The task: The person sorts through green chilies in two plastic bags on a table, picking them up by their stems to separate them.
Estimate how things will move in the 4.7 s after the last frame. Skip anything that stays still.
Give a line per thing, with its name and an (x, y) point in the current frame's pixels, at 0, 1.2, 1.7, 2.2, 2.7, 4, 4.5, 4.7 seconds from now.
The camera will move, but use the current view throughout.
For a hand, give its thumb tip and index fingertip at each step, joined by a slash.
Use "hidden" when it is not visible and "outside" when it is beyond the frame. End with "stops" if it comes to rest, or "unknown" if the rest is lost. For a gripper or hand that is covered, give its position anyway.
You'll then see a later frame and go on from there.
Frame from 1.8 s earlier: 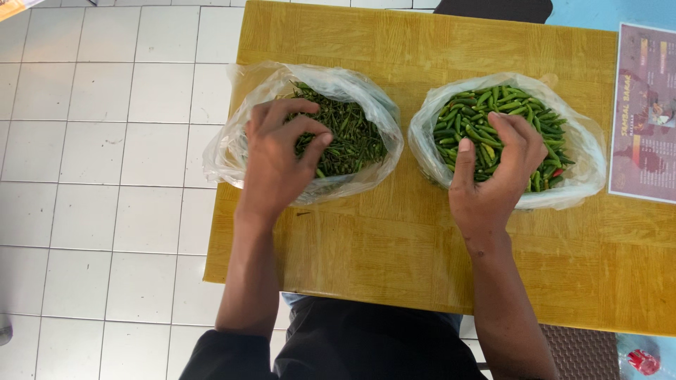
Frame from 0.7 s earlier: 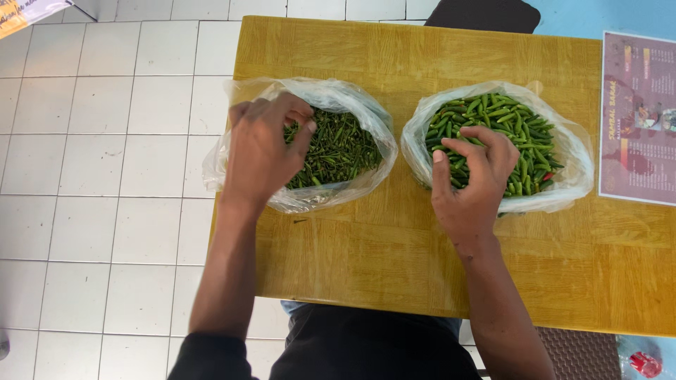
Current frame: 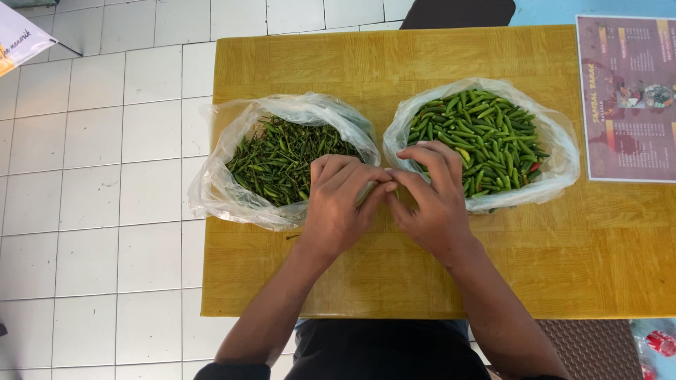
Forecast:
left hand: (391, 184)/(385, 177) (371, 171)/(370, 170) (302, 167)/(296, 164) (285, 150)/(272, 142) (310, 150)/(296, 143) (381, 188)/(379, 170) (378, 184)/(374, 180) (380, 191)/(377, 189)
right hand: (388, 185)/(390, 171) (385, 181)/(392, 172) (427, 154)/(455, 123) (421, 157)/(441, 134) (416, 161)/(429, 144) (390, 183)/(395, 171) (385, 191)/(390, 180) (388, 194)/(390, 186)

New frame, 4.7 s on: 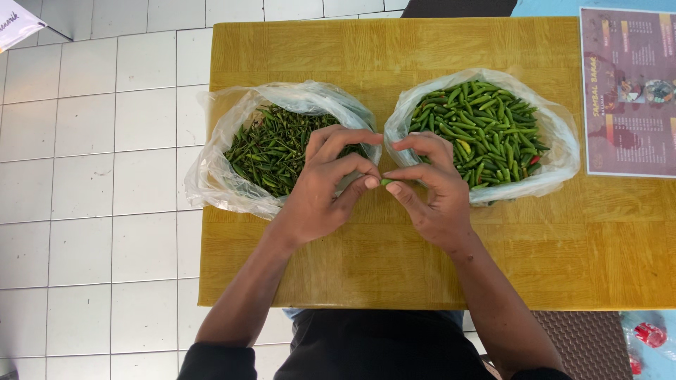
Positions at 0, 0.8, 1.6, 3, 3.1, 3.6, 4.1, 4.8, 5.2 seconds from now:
green chili: hidden hidden hidden hidden (374, 158) (387, 178) (396, 189) hidden hidden
left hand: (377, 183)/(374, 182) (308, 163)/(299, 159) (270, 109)/(268, 107) (335, 154)/(333, 148) (357, 163)/(357, 154) (368, 175)/(369, 165) (377, 192)/(374, 185) (365, 168)/(363, 161) (375, 174)/(373, 167)
right hand: (385, 187)/(387, 178) (440, 145)/(473, 117) (419, 154)/(440, 128) (395, 171)/(403, 154) (385, 177)/(392, 156) (381, 183)/(385, 169) (384, 195)/(385, 185) (427, 152)/(443, 134) (382, 179)/(389, 169)

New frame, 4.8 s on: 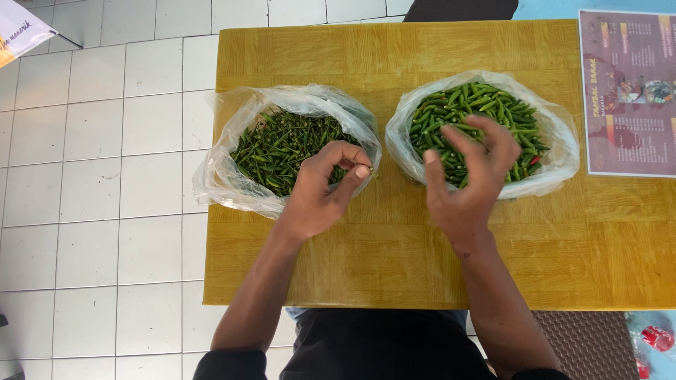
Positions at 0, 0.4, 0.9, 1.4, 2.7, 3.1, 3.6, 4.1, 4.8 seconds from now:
small green chili piece with stem: (374, 173) (382, 173) (383, 175) (386, 188) hidden hidden hidden hidden hidden
green chili: hidden hidden hidden hidden hidden hidden (388, 168) (389, 172) (410, 172)
left hand: (366, 168)/(364, 162) (376, 174)/(374, 167) (376, 175)/(374, 166) (380, 191)/(381, 193) (274, 143)/(272, 136) (314, 136)/(314, 131) (376, 174)/(376, 164) (371, 176)/(371, 165) (379, 190)/(379, 181)
right hand: (428, 152)/(443, 134) (383, 179)/(390, 169) (383, 181)/(389, 169) (390, 191)/(389, 184) (422, 151)/(441, 128) (404, 163)/(416, 145) (386, 174)/(392, 164) (386, 177)/(391, 170) (413, 174)/(411, 171)

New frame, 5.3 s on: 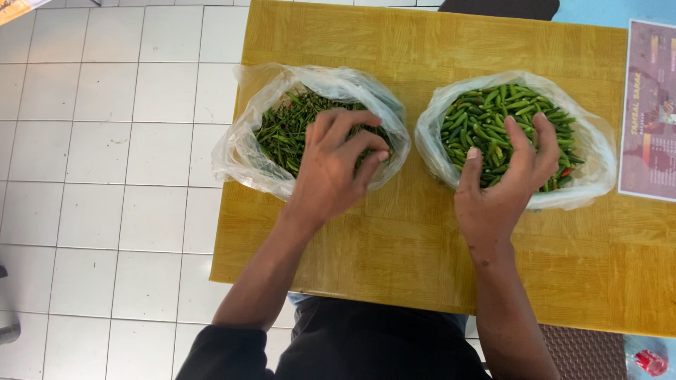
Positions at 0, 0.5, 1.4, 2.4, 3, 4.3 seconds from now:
green chili: hidden hidden (403, 154) (416, 177) (470, 150) hidden
left hand: (381, 155)/(379, 148) (300, 136)/(294, 126) (389, 155)/(385, 143) (404, 177)/(405, 167) (391, 167)/(391, 161) (311, 130)/(301, 132)
right hand: (478, 153)/(506, 127) (459, 152)/(492, 131) (411, 176)/(423, 157) (412, 183)/(418, 173) (468, 155)/(470, 151) (459, 150)/(485, 136)

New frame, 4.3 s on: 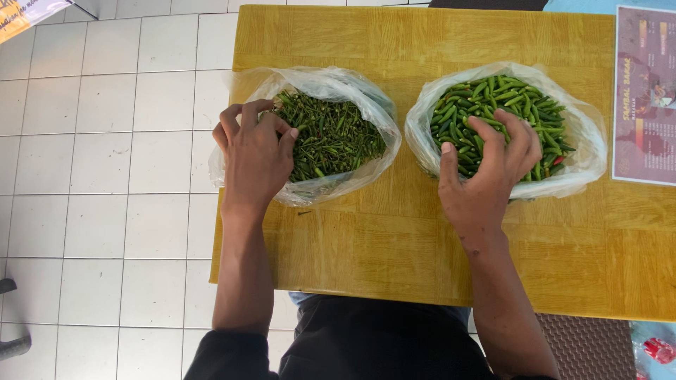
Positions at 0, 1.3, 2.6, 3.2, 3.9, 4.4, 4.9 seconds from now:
green chili: hidden (386, 153) (400, 178) hidden hidden hidden hidden
left hand: (296, 133)/(287, 136) (372, 154)/(369, 151) (393, 178)/(390, 171) (316, 130)/(314, 125) (291, 139)/(294, 131) (303, 144)/(298, 140) (292, 131)/(285, 131)
right hand: (445, 144)/(470, 128) (388, 177)/(404, 155) (399, 181)/(401, 177) (452, 142)/(456, 143) (431, 148)/(441, 136) (417, 154)/(426, 143) (414, 156)/(422, 145)

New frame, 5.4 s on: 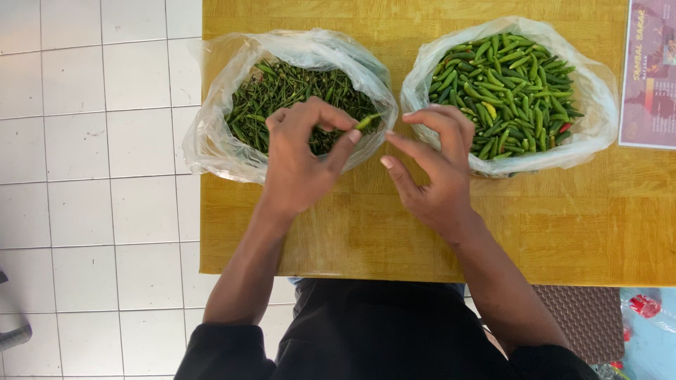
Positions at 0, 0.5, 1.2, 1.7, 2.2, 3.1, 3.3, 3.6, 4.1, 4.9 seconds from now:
green chili: (367, 121) (394, 143) (389, 151) (392, 166) hidden hidden hidden hidden hidden hidden
left hand: (353, 137)/(344, 131) (383, 158)/(379, 133) (376, 152)/(374, 146) (382, 169)/(381, 165) (282, 108)/(279, 112) (256, 82)/(267, 82) (266, 66)/(268, 71) (262, 56)/(258, 58) (378, 137)/(373, 129) (389, 152)/(381, 140)
right hand: (381, 159)/(390, 140) (389, 150)/(397, 140) (385, 156)/(390, 146) (389, 171)/(390, 163) (461, 120)/(463, 106) (434, 127)/(442, 113) (431, 127)/(440, 113) (428, 129)/(440, 114) (395, 158)/(403, 136) (392, 158)/(398, 142)

